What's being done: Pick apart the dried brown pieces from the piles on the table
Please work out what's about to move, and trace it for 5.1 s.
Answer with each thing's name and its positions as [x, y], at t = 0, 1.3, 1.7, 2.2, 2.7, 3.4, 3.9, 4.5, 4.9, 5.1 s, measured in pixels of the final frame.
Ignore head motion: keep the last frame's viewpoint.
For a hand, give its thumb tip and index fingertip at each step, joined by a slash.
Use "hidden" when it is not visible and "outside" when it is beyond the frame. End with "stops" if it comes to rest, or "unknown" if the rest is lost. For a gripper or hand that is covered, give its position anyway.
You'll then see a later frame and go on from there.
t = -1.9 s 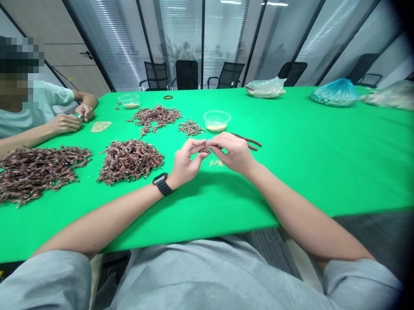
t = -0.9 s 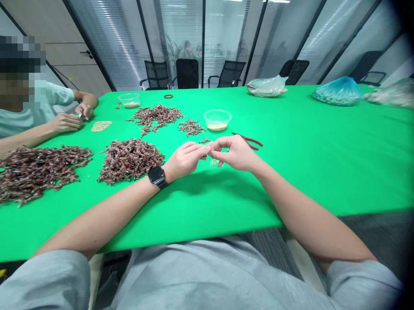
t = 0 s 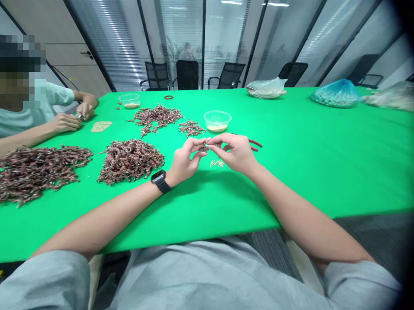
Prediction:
left hand: [206, 153]/[205, 143] [205, 153]/[206, 144] [206, 154]/[206, 146] [202, 158]/[213, 152] [204, 154]/[207, 146] [204, 157]/[211, 146] [208, 154]/[205, 146] stops
right hand: [209, 147]/[208, 145] [209, 146]/[209, 145] [209, 148]/[207, 148] [206, 153]/[214, 159] [209, 149]/[207, 148] stops

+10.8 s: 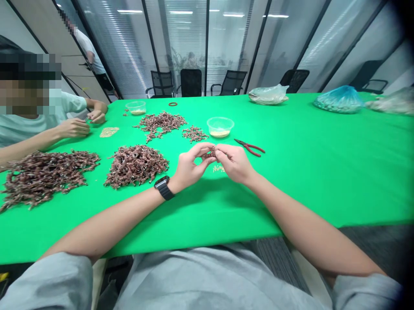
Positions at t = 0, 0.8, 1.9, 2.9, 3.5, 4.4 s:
left hand: [216, 160]/[214, 147] [211, 159]/[207, 162] [211, 162]/[209, 163] stops

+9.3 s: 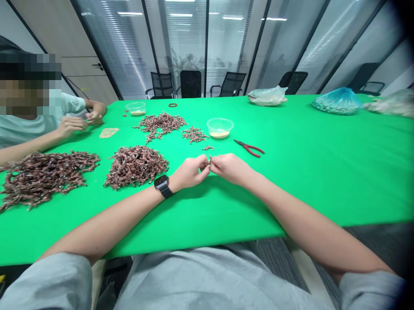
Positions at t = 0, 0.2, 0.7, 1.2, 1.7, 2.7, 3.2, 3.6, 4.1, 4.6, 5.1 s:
small dried brown piece: [210, 161] [210, 161] [210, 161] [210, 162] [211, 162] [209, 158] [173, 136] [136, 140] [130, 146] hidden hidden
left hand: [210, 168]/[207, 169] [209, 168]/[207, 169] [210, 167]/[206, 169] [210, 168]/[207, 171] [209, 169]/[207, 170] [209, 165]/[208, 166] [170, 140]/[173, 137] [130, 142]/[136, 141] [125, 145]/[135, 147] [129, 145]/[134, 147] [133, 150]/[135, 146]
right hand: [210, 166]/[215, 170] [210, 165]/[216, 171] [210, 165]/[214, 168] [210, 167]/[215, 171] [214, 164]/[215, 171] [211, 161]/[215, 169] [209, 165]/[209, 172] [208, 167]/[209, 174] stops

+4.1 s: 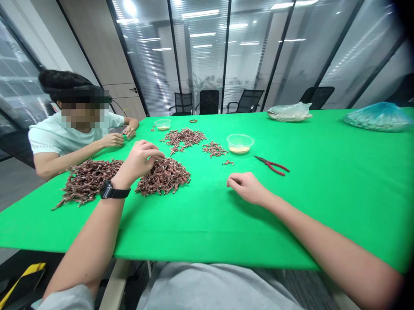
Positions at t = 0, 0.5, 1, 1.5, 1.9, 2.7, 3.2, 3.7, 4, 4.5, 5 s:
small dried brown piece: hidden hidden hidden hidden hidden hidden hidden hidden [161, 164] [159, 161] [176, 155]
left hand: [158, 156]/[165, 159] [162, 157]/[165, 158] [164, 160]/[165, 158] [163, 160]/[164, 158] [161, 156]/[161, 155] [160, 158]/[160, 159] [162, 160]/[159, 161] [160, 161]/[155, 163] [162, 161]/[156, 163] [161, 160]/[158, 161] [179, 161]/[177, 159]
right hand: [230, 182]/[231, 190] [230, 182]/[231, 190] [230, 182]/[231, 191] [229, 183]/[232, 192] [229, 184]/[232, 192] [229, 184]/[231, 192] [229, 184]/[232, 192] [229, 184]/[232, 193] [228, 184]/[232, 193] [229, 183]/[233, 192] [245, 175]/[243, 175]

